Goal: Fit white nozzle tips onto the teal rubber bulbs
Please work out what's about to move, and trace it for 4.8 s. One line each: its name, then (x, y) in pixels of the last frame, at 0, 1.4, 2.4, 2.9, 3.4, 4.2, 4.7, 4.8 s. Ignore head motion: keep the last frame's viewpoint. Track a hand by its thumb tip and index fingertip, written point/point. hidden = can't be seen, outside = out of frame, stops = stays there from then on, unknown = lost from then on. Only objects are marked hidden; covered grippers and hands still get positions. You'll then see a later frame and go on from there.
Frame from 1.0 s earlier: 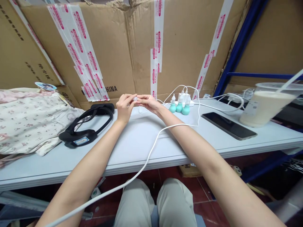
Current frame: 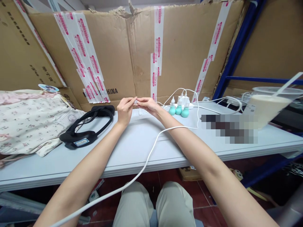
left hand: (134, 103)/(138, 97) (137, 102)/(138, 99) (136, 103)/(139, 99) (137, 104)/(138, 100) (137, 103)/(133, 96) (118, 104)/(120, 104) stops
right hand: (135, 104)/(136, 101) (137, 103)/(137, 101) (137, 103)/(137, 100) (138, 103)/(137, 99) (140, 100)/(138, 102) (149, 115)/(148, 115) (134, 110)/(131, 109) (126, 118)/(124, 114)

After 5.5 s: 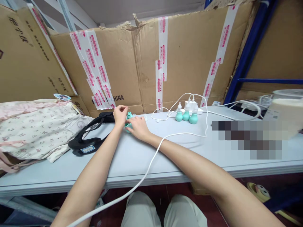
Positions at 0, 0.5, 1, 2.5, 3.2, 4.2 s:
teal rubber bulb: (128, 128) (136, 110) (127, 106) (139, 129) stops
clear plastic nozzle collar: hidden hidden hidden hidden (136, 110) (127, 103)
left hand: (127, 108)/(128, 108) (140, 111)/(141, 110) (132, 106)/(132, 104) (145, 122)/(143, 123) (136, 112)/(135, 111) (127, 104)/(130, 104)
right hand: (127, 127)/(126, 124) (139, 106)/(137, 105) (138, 121)/(136, 116) (146, 112)/(147, 114) (141, 108)/(140, 106) (141, 118)/(140, 120)

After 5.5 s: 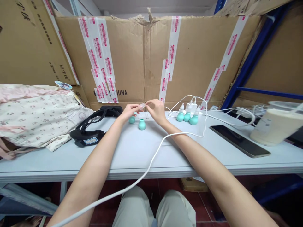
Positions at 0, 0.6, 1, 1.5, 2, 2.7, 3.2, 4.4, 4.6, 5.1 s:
white nozzle tip: hidden hidden hidden hidden hidden hidden hidden (153, 105) (147, 105) (147, 102)
left hand: (144, 107)/(144, 108) (147, 111)/(146, 111) (147, 112)/(146, 111) (147, 111)/(146, 108) (145, 108)/(146, 107) (144, 106)/(145, 106) (145, 108)/(144, 107) (145, 109)/(144, 106) (145, 107)/(144, 104) (147, 103)/(145, 103)

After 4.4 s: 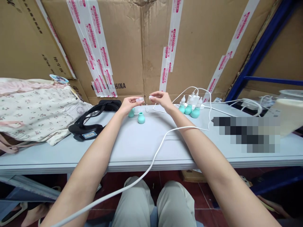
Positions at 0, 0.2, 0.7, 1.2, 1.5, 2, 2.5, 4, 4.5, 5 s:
white nozzle tip: (151, 98) (146, 97) (145, 95) (147, 99) (150, 99) (151, 102) (149, 97) (150, 98) (151, 97) (151, 103)
clear plastic nozzle collar: (140, 100) (141, 98) (140, 95) (143, 99) (146, 100) (147, 103) (145, 98) (145, 99) (146, 99) (148, 107)
left hand: (144, 102)/(143, 98) (143, 99)/(143, 97) (145, 95)/(143, 95) (145, 101)/(146, 99) (147, 101)/(148, 99) (148, 104)/(150, 102) (147, 99)/(145, 97) (146, 100)/(145, 97) (148, 105)/(144, 95) (150, 119)/(149, 116)
right hand: (148, 99)/(149, 97) (144, 97)/(145, 96) (145, 93)/(147, 94) (144, 99)/(150, 99) (148, 101)/(153, 99) (149, 103)/(152, 101) (150, 96)/(148, 96) (150, 96)/(149, 96) (149, 97)/(148, 96) (149, 101)/(148, 102)

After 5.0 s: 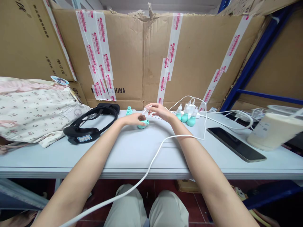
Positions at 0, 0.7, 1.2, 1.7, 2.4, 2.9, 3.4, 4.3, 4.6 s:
teal rubber bulb: (143, 124) (141, 111) (140, 111) (140, 109) (140, 110) (140, 109) (143, 107) (143, 110) (142, 112)
white nozzle tip: (149, 109) (153, 107) (151, 108) (150, 107) (149, 107) (149, 100) (146, 94) (144, 97) (141, 99)
clear plastic nozzle collar: (146, 113) (149, 108) (147, 109) (146, 108) (146, 108) (145, 103) (144, 99) (144, 102) (142, 104)
left hand: (147, 125)/(146, 122) (148, 113)/(145, 113) (148, 111)/(145, 113) (148, 110)/(143, 111) (148, 111)/(143, 110) (139, 99)/(142, 99) unknown
right hand: (147, 108)/(146, 109) (149, 109)/(150, 106) (146, 110)/(147, 108) (145, 109)/(145, 109) (143, 110)/(144, 109) (144, 106)/(147, 94) (139, 110)/(140, 104) (143, 114)/(142, 112) (142, 117)/(141, 115)

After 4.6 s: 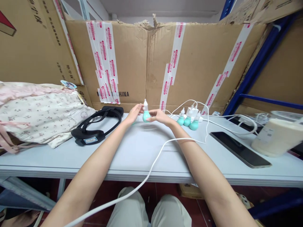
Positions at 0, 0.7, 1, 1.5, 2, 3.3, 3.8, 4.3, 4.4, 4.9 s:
teal rubber bulb: (146, 116) (147, 124) (181, 125) (185, 125) stops
white nozzle tip: (145, 103) (148, 109) (180, 111) (187, 114) stops
clear plastic nozzle collar: (146, 108) (147, 114) (180, 116) (187, 118) stops
small translucent nozzle piece: hidden hidden hidden hidden (148, 118) (148, 118) (148, 117) (146, 111) (146, 111) (146, 118)
left hand: (142, 103)/(145, 107) (146, 105)/(147, 110) (145, 109)/(146, 112) (147, 112)/(146, 115) (146, 115)/(146, 117) (128, 107)/(131, 107) (131, 108)/(133, 109) (147, 112)/(146, 110) (147, 113)/(146, 110) (147, 121)/(148, 119)
right hand: (147, 121)/(145, 118) (146, 122)/(146, 120) (179, 122)/(182, 122) (186, 121)/(188, 116) (187, 122)/(188, 113) (148, 117)/(148, 115) (149, 117)/(148, 117) (148, 111)/(146, 112) (148, 111)/(146, 113) (152, 119)/(152, 120)

